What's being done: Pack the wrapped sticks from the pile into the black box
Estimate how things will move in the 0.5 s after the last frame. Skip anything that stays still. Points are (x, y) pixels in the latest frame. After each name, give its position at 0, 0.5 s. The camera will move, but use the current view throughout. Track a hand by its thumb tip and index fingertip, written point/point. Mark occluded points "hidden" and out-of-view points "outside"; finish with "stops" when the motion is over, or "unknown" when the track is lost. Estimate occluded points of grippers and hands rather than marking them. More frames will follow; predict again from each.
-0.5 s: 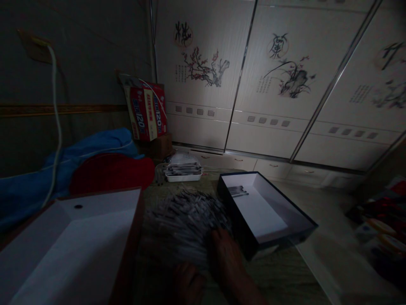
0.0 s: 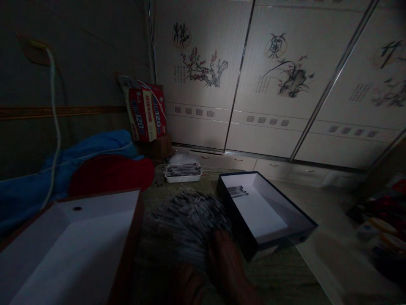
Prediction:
right hand: (218, 247)/(211, 245) (209, 262)/(202, 257)

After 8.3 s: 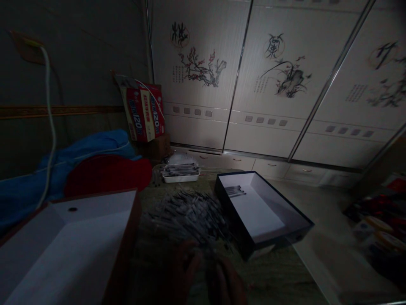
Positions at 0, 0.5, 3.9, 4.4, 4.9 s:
wrapped stick with dark tip: (209, 263) (216, 253) (235, 189) stops
left hand: (198, 251)/(198, 246) (189, 211)/(187, 210) unknown
right hand: (218, 270)/(213, 257) (222, 265)/(217, 256) (240, 198)/(240, 193) (236, 196)/(237, 191) (214, 233)/(211, 234)

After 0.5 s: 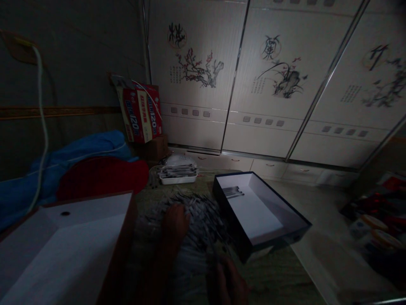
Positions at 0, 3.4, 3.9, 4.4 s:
wrapped stick with dark tip: (214, 257) (233, 190) stops
right hand: (219, 268)/(215, 260) (238, 199)/(238, 194) (234, 197)/(235, 192) (211, 235)/(209, 237)

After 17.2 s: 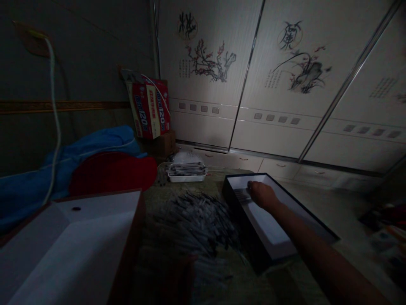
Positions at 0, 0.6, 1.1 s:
left hand: (192, 264)/(189, 250) (184, 262)/(183, 256) unknown
right hand: (247, 191)/(249, 189) (223, 262)/(216, 256) (213, 246)/(207, 246)

